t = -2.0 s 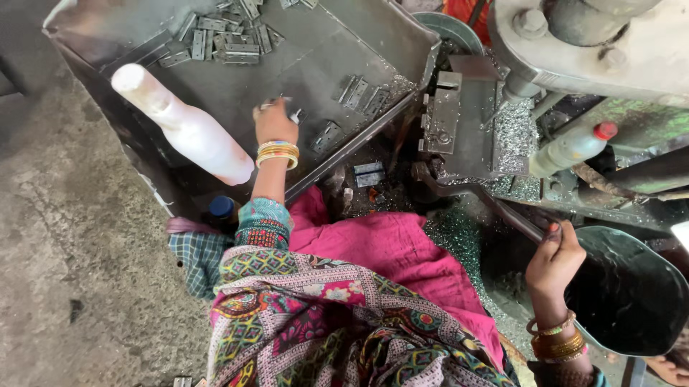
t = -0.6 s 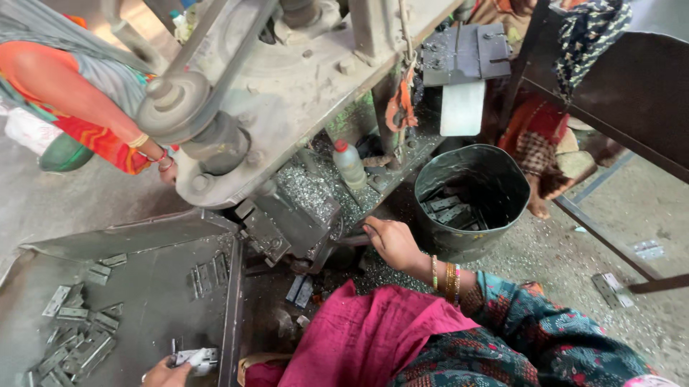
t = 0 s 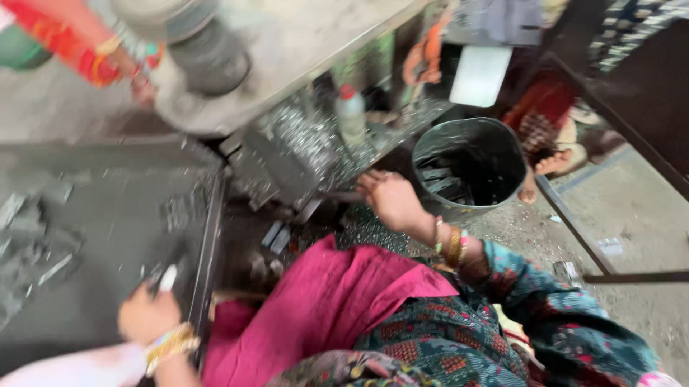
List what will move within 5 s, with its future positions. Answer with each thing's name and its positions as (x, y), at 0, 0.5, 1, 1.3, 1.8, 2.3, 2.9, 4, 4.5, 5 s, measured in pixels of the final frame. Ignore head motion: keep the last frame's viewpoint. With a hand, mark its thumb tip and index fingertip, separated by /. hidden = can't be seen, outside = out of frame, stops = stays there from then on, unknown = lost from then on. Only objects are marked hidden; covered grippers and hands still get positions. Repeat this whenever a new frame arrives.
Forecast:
bent metal lever handle: (344, 197) (332, 206) (341, 217) (343, 223) (351, 220) (348, 219) (349, 223) (318, 200) (338, 216) (340, 222)
small steel hinge: (165, 276) (283, 184) hidden hidden hidden hidden hidden hidden hidden hidden
left hand: (165, 289)/(154, 286) (297, 193)/(289, 186) (276, 184)/(267, 174) (274, 183)/(264, 175) (269, 182)/(266, 180) (264, 178)/(258, 164) (267, 168)/(261, 154) (284, 198)/(273, 193) (277, 188)/(262, 176) (270, 183)/(257, 179)
right hand: (364, 195)/(362, 184) (347, 205)/(345, 195) (358, 228)/(364, 215) (360, 235)/(368, 223) (367, 233)/(377, 224) (366, 236)/(376, 228) (362, 239)/(365, 224) (345, 198)/(348, 198) (364, 224)/(365, 217) (355, 237)/(363, 227)

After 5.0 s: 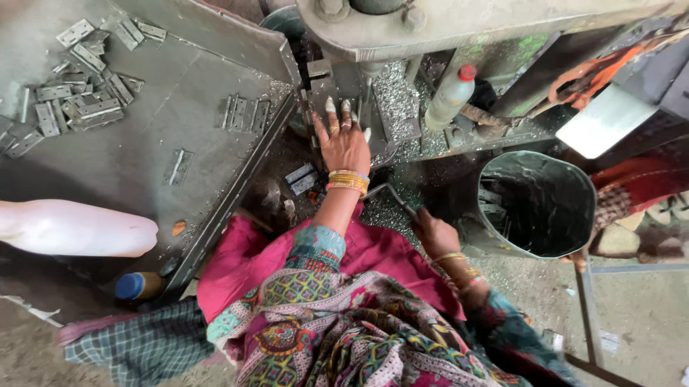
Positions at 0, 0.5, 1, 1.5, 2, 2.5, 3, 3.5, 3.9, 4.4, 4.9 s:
bent metal lever handle: (399, 201) (398, 212) (397, 201) (396, 186) (395, 178) (413, 184) (400, 179) (404, 197) (399, 196) (401, 201) (400, 189)
small steel hinge: (233, 113) (233, 113) (234, 120) (236, 126) (292, 149) (397, 177) (371, 140) hidden hidden hidden hidden
left hand: (363, 132)/(351, 121) (357, 129)/(352, 109) (355, 119)/(350, 109) (237, 136)/(226, 130) (297, 149)/(295, 136) (400, 176)/(399, 162) (371, 157)/(377, 138) (367, 136)/(349, 116) (351, 126)/(347, 112) (351, 125)/(349, 111) (368, 162)/(355, 143)
right hand: (409, 222)/(419, 217) (404, 230)/(415, 223) (410, 231)/(417, 220) (414, 197)/(426, 184) (410, 182)/(418, 165) (425, 180)/(428, 171) (411, 176)/(431, 151) (414, 215)/(425, 205) (412, 219)/(426, 214) (412, 224)/(424, 220) (413, 208)/(425, 196)

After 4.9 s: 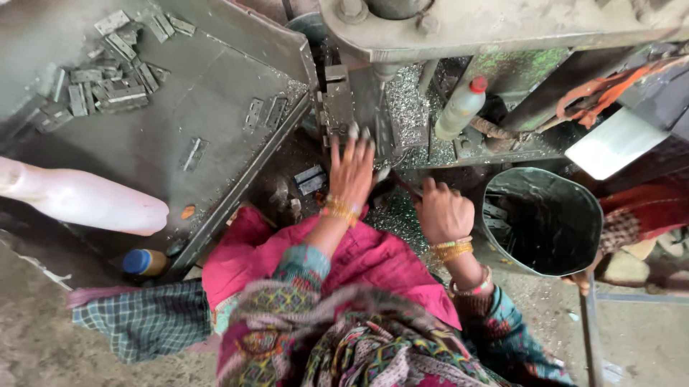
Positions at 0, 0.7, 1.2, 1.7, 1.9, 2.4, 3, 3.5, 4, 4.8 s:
bent metal lever handle: (407, 186) (401, 179) (404, 206) (409, 199) (400, 201) (406, 189) (410, 183) (413, 182) (408, 189) (401, 197)
small steel hinge: (253, 114) (253, 114) (253, 114) (253, 114) (253, 114) (253, 114) (249, 121) (410, 169) (387, 153) hidden
left hand: (377, 158)/(366, 138) (371, 147)/(366, 134) (366, 130)/(364, 116) (367, 118)/(365, 105) (368, 109)/(365, 93) (307, 121)/(298, 110) (261, 125)/(255, 115) (418, 161)/(405, 146) (408, 156)/(406, 152) (370, 121)/(362, 114)
right hand: (419, 205)/(431, 194) (419, 194)/(430, 185) (417, 230)/(429, 224) (418, 222)/(434, 220) (406, 223)/(418, 220) (421, 201)/(440, 196) (429, 202)/(443, 188) (418, 186)/(430, 164) (430, 174)/(446, 168) (413, 217)/(424, 215)

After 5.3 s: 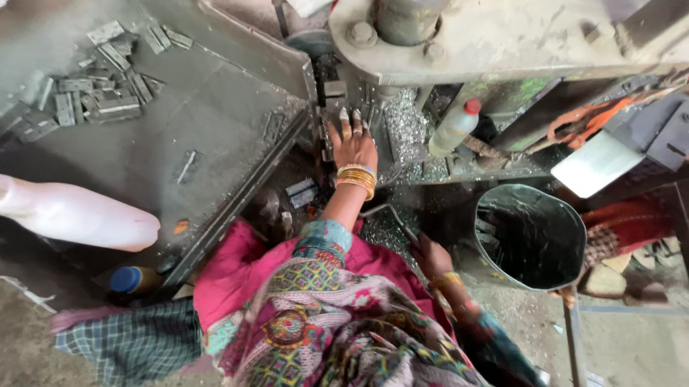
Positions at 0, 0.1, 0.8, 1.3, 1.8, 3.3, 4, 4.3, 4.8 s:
bent metal lever handle: (402, 224) (403, 230) (402, 206) (402, 204) (404, 203) (398, 226) (407, 213) (406, 214) (402, 203)
small steel hinge: (273, 127) (273, 127) (273, 127) (273, 127) (273, 127) (273, 127) (277, 135) (278, 138) (249, 156)
left hand: (369, 137)/(363, 125) (366, 141)/(366, 124) (380, 176)/(364, 152) (390, 153)/(386, 148) (380, 154)/(383, 147) (364, 143)/(363, 125) (302, 142)/(292, 136) (274, 148)/(273, 146) (243, 163)/(237, 156)
right hand: (409, 248)/(417, 240) (408, 249)/(415, 241) (421, 229)/(430, 220) (421, 218)/(430, 214) (425, 217)/(432, 215) (404, 243)/(416, 235) (425, 235)/(441, 224) (421, 216)/(439, 216) (417, 208)/(432, 209)

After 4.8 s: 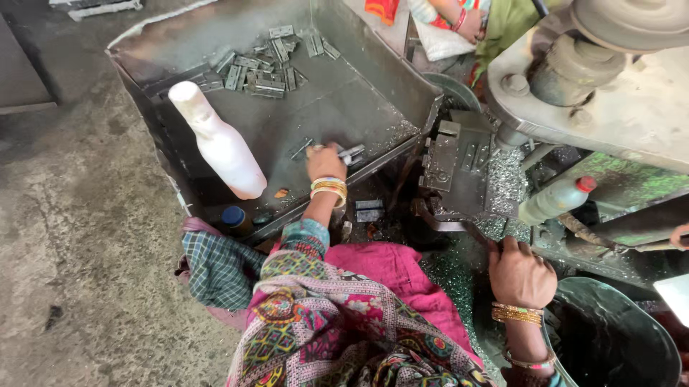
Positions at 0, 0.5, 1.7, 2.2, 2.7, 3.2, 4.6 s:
bent metal lever handle: (478, 235) (493, 231) (468, 255) (461, 256) (462, 250) (461, 257) (475, 228)
small steel hinge: (351, 152) (447, 214) hidden hidden hidden hidden hidden
left hand: (338, 158)/(334, 150) (447, 219)/(446, 208) (463, 178)/(453, 164) (455, 168)/(454, 156) (452, 162)/(453, 146) (450, 167)/(456, 151) (462, 191)/(447, 182)
right hand: (492, 245)/(507, 251) (444, 239)/(462, 214) (471, 277)/(486, 278) (460, 278)/(471, 276) (461, 275)/(473, 276) (458, 278)/(470, 281) (480, 246)/(500, 247)

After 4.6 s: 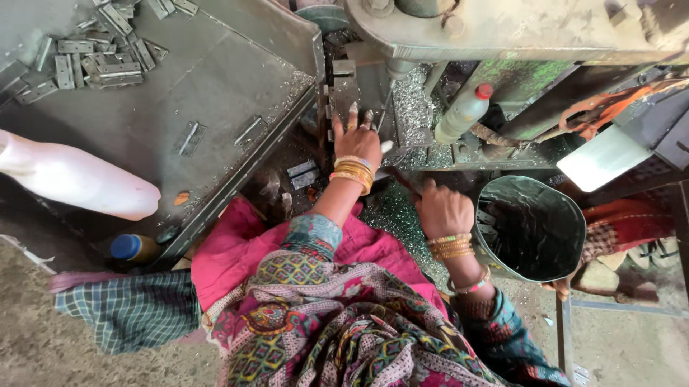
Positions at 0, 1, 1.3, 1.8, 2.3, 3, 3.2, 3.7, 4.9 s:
bent metal lever handle: (404, 182) (405, 201) (406, 207) (415, 197) (411, 197) (403, 190) (406, 204) (402, 210) (404, 194)
left hand: (386, 144)/(371, 138) (371, 120)/(372, 104) (375, 112)/(372, 107) (283, 134)/(265, 123) (265, 143)/(258, 130) (376, 146)/(369, 133) (379, 130)/(369, 115) (373, 130)/(367, 114) (378, 165)/(370, 142)
right hand: (414, 197)/(432, 193) (411, 228)/(425, 228) (408, 231)/(420, 229) (427, 213)/(446, 210) (421, 213)/(439, 208) (415, 208)/(429, 200) (411, 227)/(424, 222) (408, 230)/(418, 226) (420, 216)/(432, 210)

